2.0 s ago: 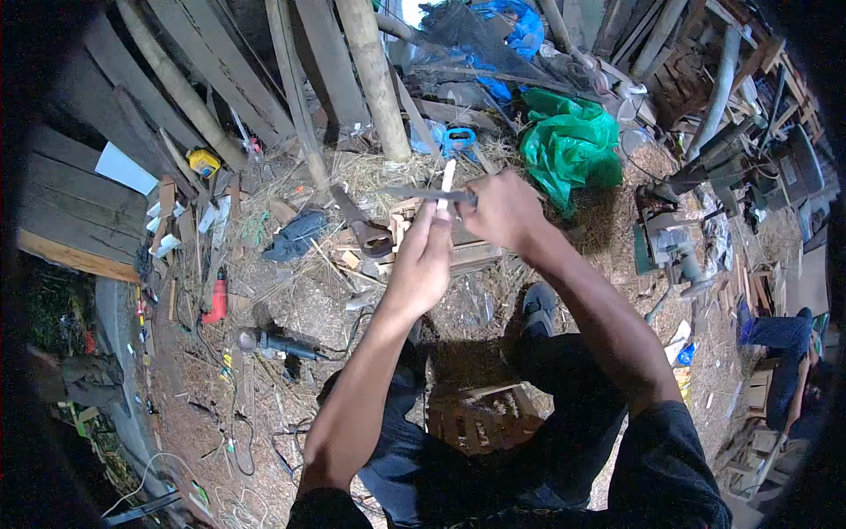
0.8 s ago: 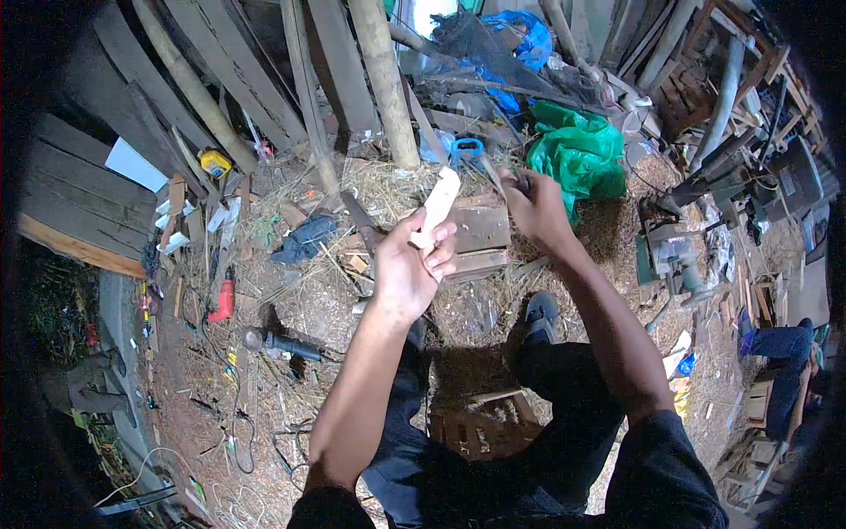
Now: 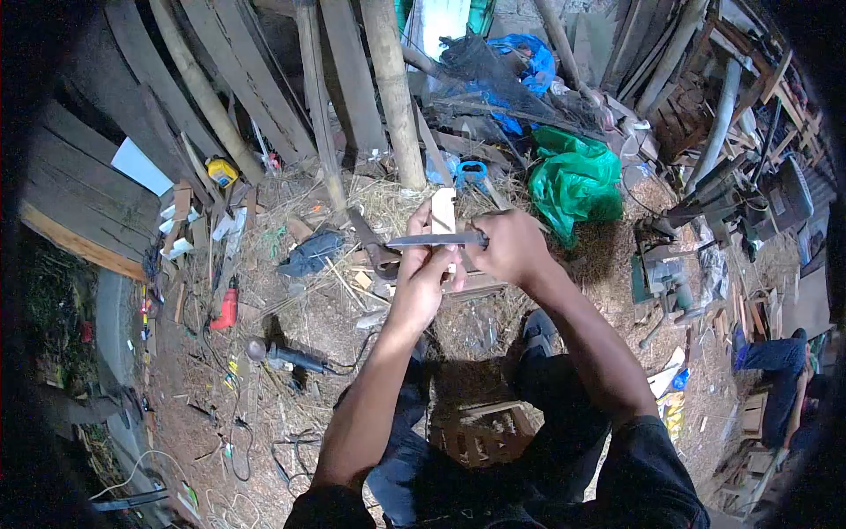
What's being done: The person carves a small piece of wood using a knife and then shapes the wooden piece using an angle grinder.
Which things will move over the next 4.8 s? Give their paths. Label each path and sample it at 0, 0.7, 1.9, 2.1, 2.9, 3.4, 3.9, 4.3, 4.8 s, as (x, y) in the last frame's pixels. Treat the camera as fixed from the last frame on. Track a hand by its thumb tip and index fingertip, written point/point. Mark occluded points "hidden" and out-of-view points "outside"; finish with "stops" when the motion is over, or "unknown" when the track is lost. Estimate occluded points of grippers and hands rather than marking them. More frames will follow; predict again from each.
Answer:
small pale carved wood piece: (444, 225) (457, 201) (451, 208) (457, 215) (462, 224) (471, 229) stops
dark-handled knife: (452, 239) (467, 211) (453, 224) (465, 219) (473, 210) (482, 211) (477, 225) (461, 231) (479, 222)
left hand: (455, 244)/(439, 202) (453, 217)/(450, 193) (447, 226)/(449, 206) (455, 236)/(453, 210) (459, 243)/(456, 215) (461, 246)/(465, 222) (455, 249)/(465, 225) (458, 241)/(467, 220) (458, 241)/(465, 220)
right hand: (470, 246)/(480, 237) (483, 210)/(488, 205) (474, 230)/(485, 225) (481, 222)/(491, 217) (493, 220)/(502, 212) (495, 217)/(511, 214) (492, 225)/(507, 224) (481, 244)/(493, 238) (490, 240)/(503, 233)

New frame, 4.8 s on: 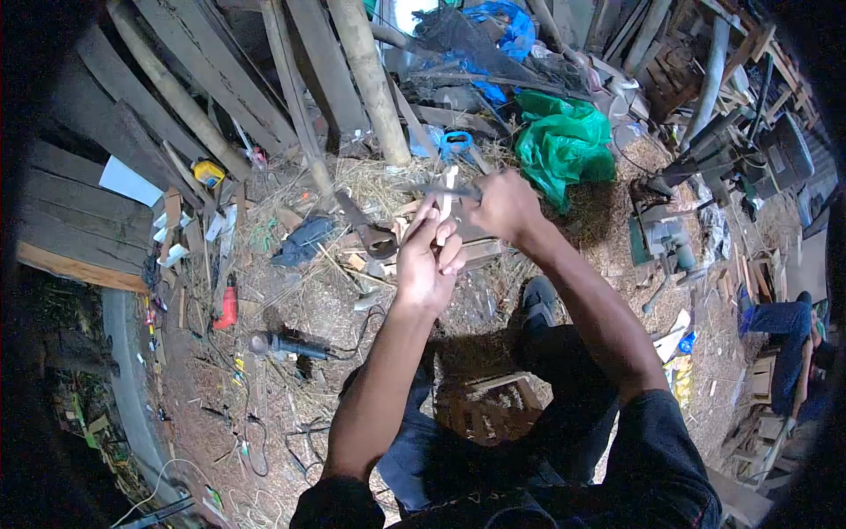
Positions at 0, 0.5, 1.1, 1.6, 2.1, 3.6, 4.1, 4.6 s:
small pale carved wood piece: (447, 200) (452, 210) (454, 203) (450, 195) (444, 187) (422, 180) (432, 194) (415, 178)
dark-handled knife: (457, 192) (463, 187) (468, 186) (454, 201) (448, 200) (514, 160) (487, 174) (495, 146)
left hand: (432, 213)/(439, 190) (437, 220)/(447, 196) (448, 211)/(444, 188) (452, 213)/(456, 198) (444, 202)/(445, 182) (424, 188)/(425, 179) (433, 200)/(437, 199) (392, 196)/(388, 174)
right hand: (470, 209)/(484, 201) (485, 192)/(497, 187) (483, 194)/(498, 190) (474, 203)/(482, 202) (464, 209)/(478, 204) (487, 184)/(489, 194) (462, 196)/(473, 212) (457, 174)/(456, 162)

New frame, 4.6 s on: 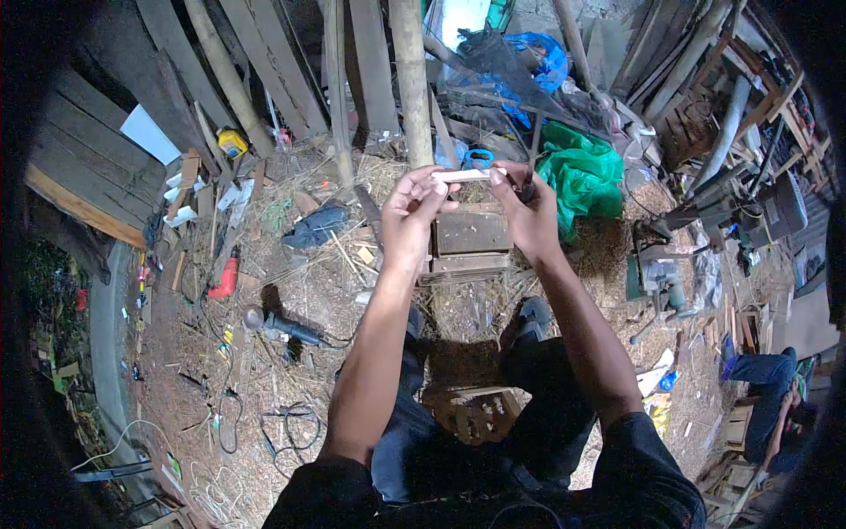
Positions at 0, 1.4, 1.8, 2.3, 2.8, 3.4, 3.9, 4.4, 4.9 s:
small pale carved wood piece: (461, 176) (444, 206) (449, 213) (440, 203) (461, 229) (479, 232) (504, 231) stops
dark-handled knife: (533, 161) (448, 234) (451, 244) (500, 193) (521, 224) (494, 237) (517, 236) stops
left hand: (441, 186)/(438, 167) (432, 193)/(446, 182) (433, 196)/(454, 185) (427, 187)/(436, 179) (461, 231)/(460, 228) (482, 238)/(476, 235) (506, 237)/(500, 226) (510, 240)/(509, 221) (509, 242)/(510, 217)
right hand: (497, 179)/(498, 170) (469, 251)/(474, 243) (472, 254)/(479, 241) (500, 210)/(511, 219) (518, 236)/(526, 241) (498, 261)/(503, 258) (520, 261)/(527, 257) (521, 260)/(528, 257) (521, 260)/(523, 263)

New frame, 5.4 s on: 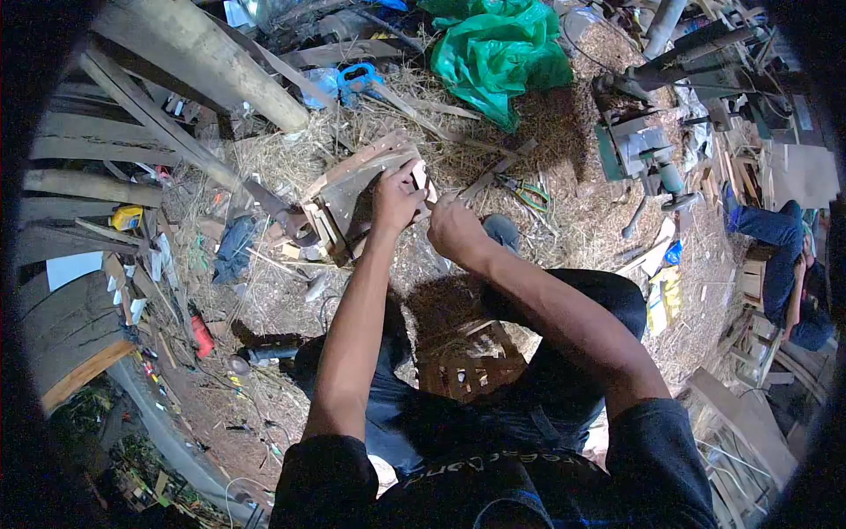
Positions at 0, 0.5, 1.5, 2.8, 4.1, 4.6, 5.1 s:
small pale carved wood piece: (419, 176) (417, 176) (421, 176) (370, 198) stops
dark-handled knife: (431, 189) (430, 187) (432, 187) (385, 213) (390, 214) (385, 211) (379, 210)
left hand: (425, 195)/(417, 161) (423, 193)/(417, 163) (424, 195)/(418, 166) (364, 205)/(360, 198) (376, 208)/(370, 202) stops
right hand: (439, 225)/(444, 216) (438, 219)/(443, 210) (439, 218)/(442, 215) (406, 239)/(409, 225) (403, 231)/(408, 221) (394, 218)/(400, 211) (394, 220)/(399, 209)

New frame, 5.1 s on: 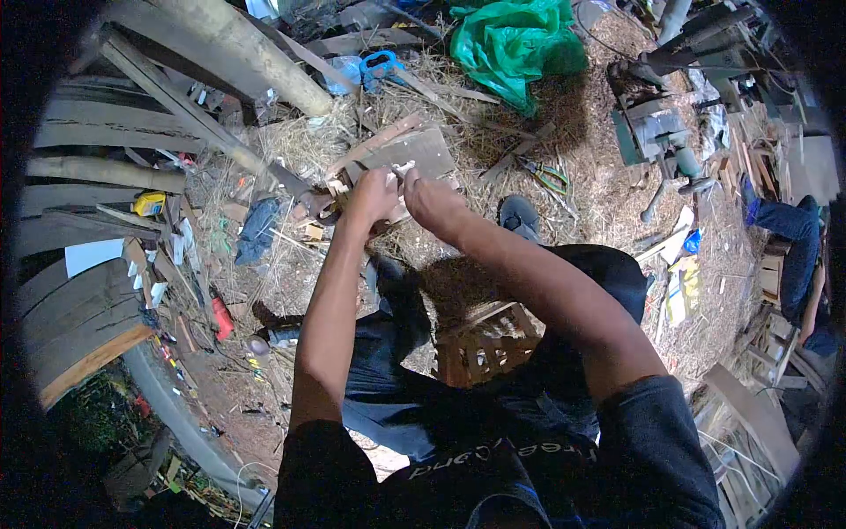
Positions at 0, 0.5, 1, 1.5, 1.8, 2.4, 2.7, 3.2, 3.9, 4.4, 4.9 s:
small pale carved wood piece: (399, 172) (321, 178) (261, 276) (265, 298) (275, 293) (295, 273) (307, 255) (293, 253) (300, 245) (320, 247) (311, 222)
dark-handled knife: (402, 183) (367, 94) (283, 215) (277, 298) (297, 270) (325, 251) (340, 226) (388, 167) (331, 229) (351, 215) (358, 209)
left hand: (395, 184)/(391, 181) (309, 200)/(316, 186) (206, 280)/(228, 252) (222, 283)/(224, 245) (246, 289)/(241, 247) (261, 285)/(281, 237) (269, 262)/(296, 221) (267, 253)/(288, 237) (288, 256)/(312, 246) (302, 262)/(325, 261) (294, 237)/(311, 237)
right hand: (416, 192)/(421, 182) (358, 123)/(386, 142) (292, 280)/(314, 272) (309, 313)/(303, 284) (323, 281)/(338, 258) (350, 242)/(344, 219) (361, 219)/(356, 193) (389, 197)/(411, 173) (354, 236)/(363, 214) (367, 216)/(367, 190) (374, 220)/(378, 190)

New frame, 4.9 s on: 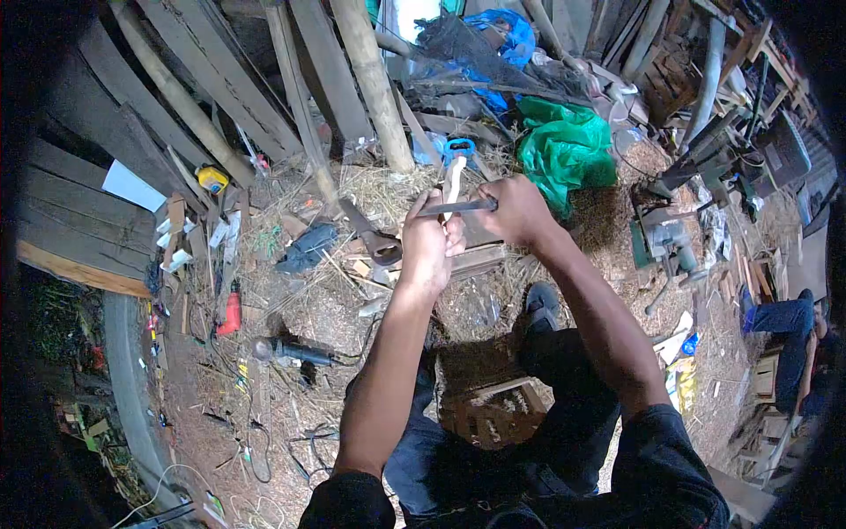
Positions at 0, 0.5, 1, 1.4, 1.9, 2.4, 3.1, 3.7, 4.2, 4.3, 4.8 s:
small pale carved wood piece: (452, 188) (458, 188) (466, 207) (481, 210) (453, 195) (458, 197) (451, 189) (466, 193) (460, 179) (451, 178) (386, 190)
dark-handled knife: (467, 206) (466, 202) (464, 211) (490, 201) (491, 183) (461, 196) (464, 190) (472, 187) (471, 164) (463, 163) (429, 152)
left hand: (434, 194)/(446, 198) (448, 185)/(453, 172) (469, 218)/(463, 184) (474, 224)/(471, 190) (439, 198)/(453, 172) (441, 198)/(453, 173) (431, 187)/(441, 170) (451, 199)/(455, 174) (445, 190)/(454, 170) (435, 184)/(443, 166) (372, 193)/(387, 184)
right hand: (478, 214)/(482, 200) (479, 206)/(488, 200) (477, 220)/(483, 214) (492, 196)/(494, 188) (472, 187)/(496, 201) (478, 204)/(486, 198) (469, 202)/(485, 200) (476, 188)/(479, 179) (476, 156)/(479, 150) (468, 162)/(474, 160) (448, 181)/(453, 176)

